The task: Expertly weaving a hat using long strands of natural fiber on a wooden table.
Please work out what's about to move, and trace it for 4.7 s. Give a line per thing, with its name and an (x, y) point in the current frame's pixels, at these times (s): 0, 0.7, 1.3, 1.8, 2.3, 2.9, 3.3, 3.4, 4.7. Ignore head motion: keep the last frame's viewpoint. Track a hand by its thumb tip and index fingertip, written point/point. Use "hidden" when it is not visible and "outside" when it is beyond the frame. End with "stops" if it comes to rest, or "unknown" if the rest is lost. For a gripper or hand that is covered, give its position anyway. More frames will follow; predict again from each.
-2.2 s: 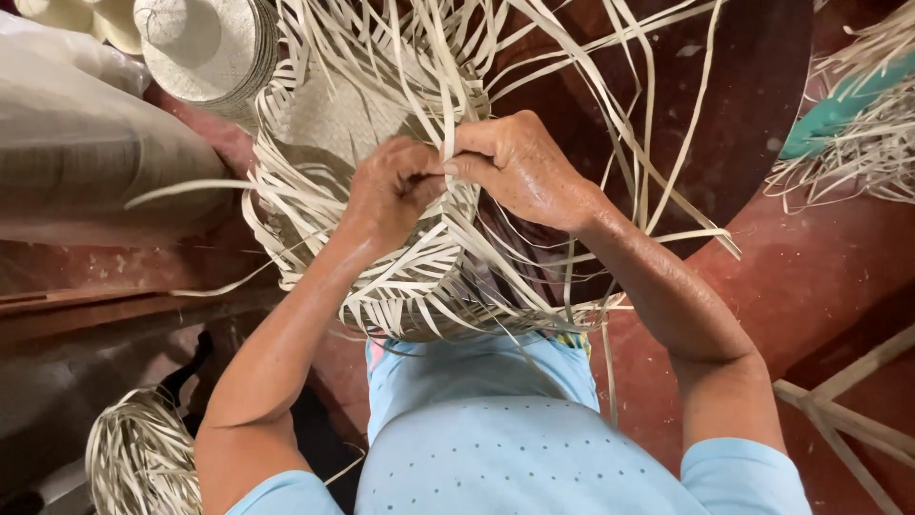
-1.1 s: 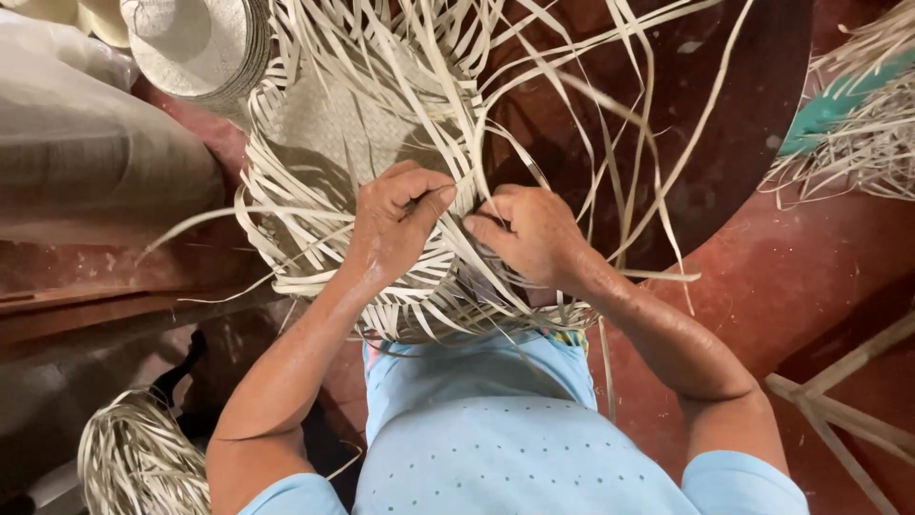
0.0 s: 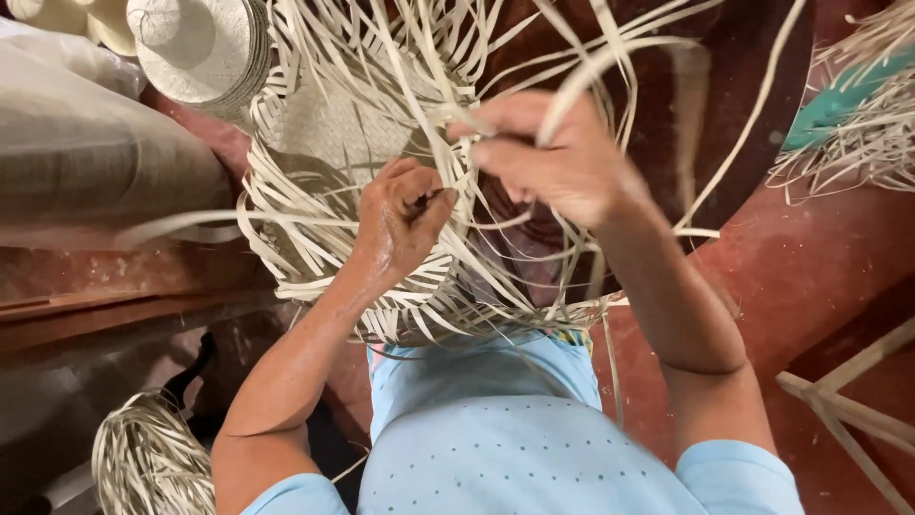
left hand: (449, 191)/(435, 213) (453, 179)/(442, 197) (455, 189)/(434, 210) (457, 188)/(437, 210) (455, 177)/(440, 204) (456, 181)/(448, 191) (465, 189)/(447, 204) (457, 190)/(434, 202) (466, 186)/(438, 201)
right hand: (479, 150)/(453, 128) (487, 237)/(484, 233) (483, 199)/(475, 207) (473, 175)/(457, 160) (465, 229)/(463, 217) (475, 208)/(475, 207) (491, 171)/(468, 148) (500, 164)/(486, 130) (561, 282)/(591, 186)

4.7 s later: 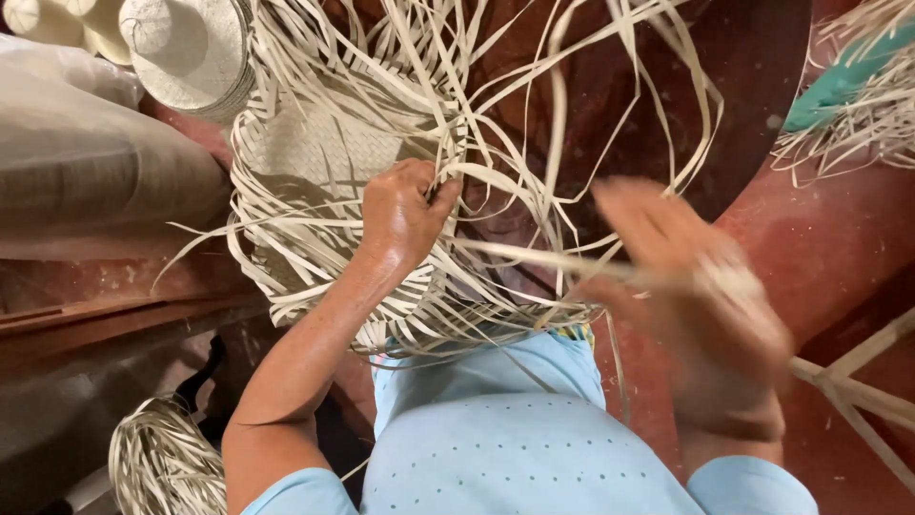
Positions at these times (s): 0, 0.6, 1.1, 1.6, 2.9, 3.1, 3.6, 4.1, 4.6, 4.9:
left hand: (457, 190)/(430, 206) (465, 187)/(451, 190) (367, 76)/(398, 84) (377, 102)/(384, 109) (459, 174)/(433, 153) (435, 170)/(423, 197) (464, 204)/(452, 171) (422, 211)/(430, 175) (364, 178)/(325, 143) (422, 181)/(398, 197)
right hand: (554, 286)/(581, 188) (477, 290)/(508, 260) (526, 278)/(514, 276) (517, 284)/(515, 277) (465, 179)/(444, 150) (461, 181)/(455, 158) (469, 173)/(465, 163) (466, 173)/(461, 164) (453, 179)/(458, 196) (434, 204)/(446, 224)

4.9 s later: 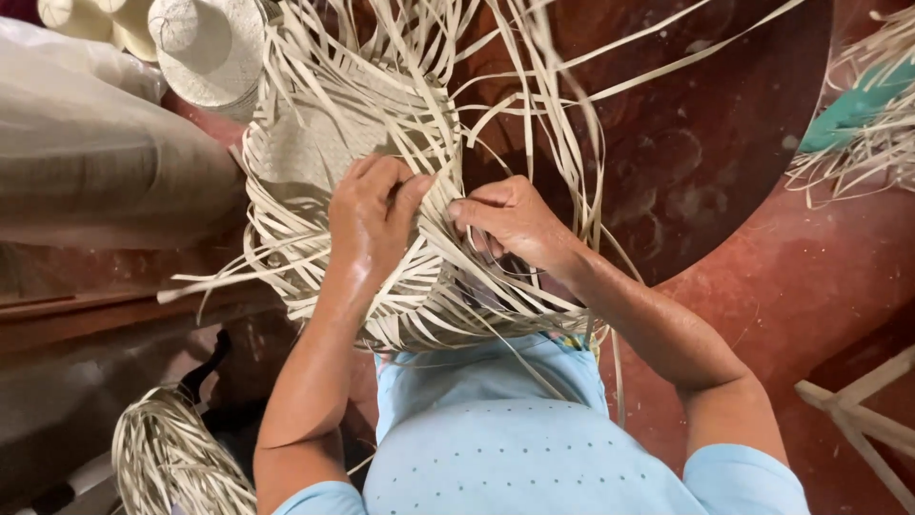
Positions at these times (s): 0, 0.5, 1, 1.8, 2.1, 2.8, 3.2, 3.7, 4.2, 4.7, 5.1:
partly woven straw hat: (357, 169) (351, 173) (348, 186) stops
left hand: (437, 184)/(412, 199) (415, 209)/(415, 212) (414, 212)/(427, 208) (419, 200)/(434, 208) (443, 200)/(444, 202) (438, 197)/(441, 199) (443, 203)/(434, 219) (430, 194)/(431, 215) (445, 193)/(438, 215) (448, 210)/(430, 226) (451, 200)/(439, 210)
right hand: (447, 208)/(458, 228) (442, 214)/(452, 227) (418, 189)/(413, 187) (440, 215)/(437, 226) (472, 239)/(453, 232) (477, 223)/(458, 214) (465, 171)/(432, 156) (460, 223)/(457, 220) (482, 224)/(474, 226) (470, 195)/(452, 185) (456, 184)/(441, 171)

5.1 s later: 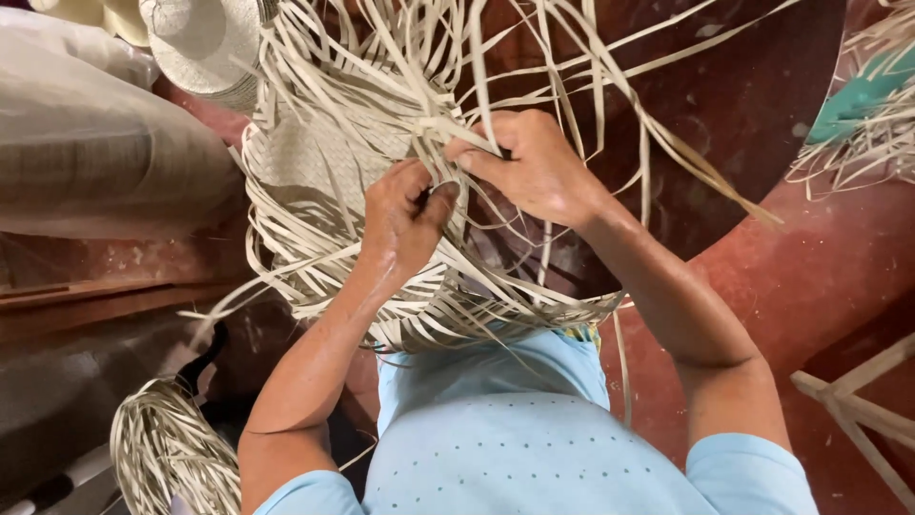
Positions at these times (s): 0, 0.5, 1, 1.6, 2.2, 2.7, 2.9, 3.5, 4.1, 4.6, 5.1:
left hand: (458, 186)/(446, 196) (454, 185)/(428, 218) (461, 177)/(451, 196) (460, 193)/(443, 205) (445, 177)/(446, 184) (460, 177)/(450, 194) (466, 182)/(451, 193) (458, 171)/(454, 173) (383, 109)/(327, 85) (472, 183)/(457, 188) (467, 173)/(451, 164)
right hand: (464, 169)/(449, 156) (447, 144)/(448, 132) (486, 226)/(488, 212) (480, 183)/(461, 172) (446, 152)/(440, 137) (499, 230)/(501, 210) (535, 252)/(586, 178) (510, 262)/(509, 256) (515, 263)/(509, 260) (501, 276)/(499, 269) (480, 179)/(463, 159)

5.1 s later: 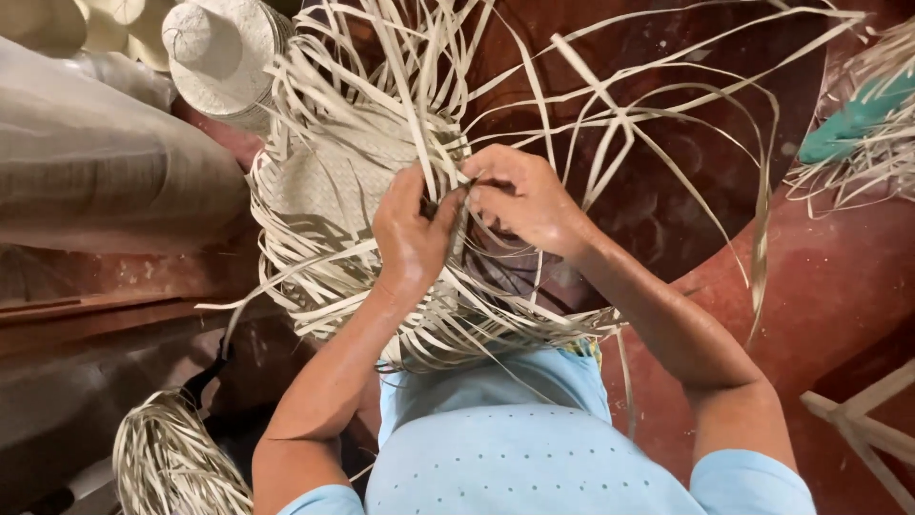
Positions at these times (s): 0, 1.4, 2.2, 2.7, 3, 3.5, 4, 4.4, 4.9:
partly woven straw hat: (363, 197) (365, 189) (356, 189) (357, 186) (395, 147) (556, 103) (559, 105) (556, 107) (550, 106)
left hand: (465, 189)/(449, 181) (107, 241)/(29, 289) (427, 214)/(420, 218) (429, 226)/(445, 231) (466, 190)/(459, 206) (594, 166)/(588, 178) (592, 159)/(590, 168) (566, 163)/(587, 176) (568, 162)/(588, 172)
right hand: (477, 194)/(461, 176) (484, 182)/(482, 174) (450, 203)/(456, 223) (425, 118)/(420, 104) (499, 80)/(503, 71) (690, 84)/(689, 80) (677, 158)/(691, 129) (635, 117)/(627, 125) (623, 132)/(618, 143)

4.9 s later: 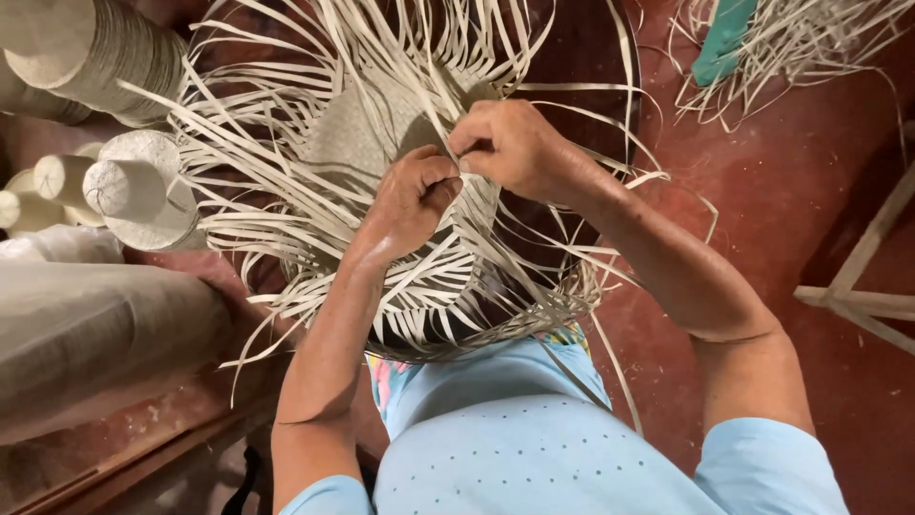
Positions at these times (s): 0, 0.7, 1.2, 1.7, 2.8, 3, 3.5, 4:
left hand: (439, 194)/(456, 198) (442, 189)/(468, 186) (467, 175)/(471, 185) (473, 168)/(466, 164) (462, 182)/(459, 200) (452, 184)/(462, 192) (467, 177)/(458, 193) (481, 165)/(475, 171)
right hand: (468, 156)/(468, 166) (455, 140)/(476, 156) (489, 202)/(490, 205) (501, 197)/(496, 201) (478, 146)/(462, 142) (472, 150)/(462, 153) (481, 212)/(483, 200) (507, 195)/(502, 195)

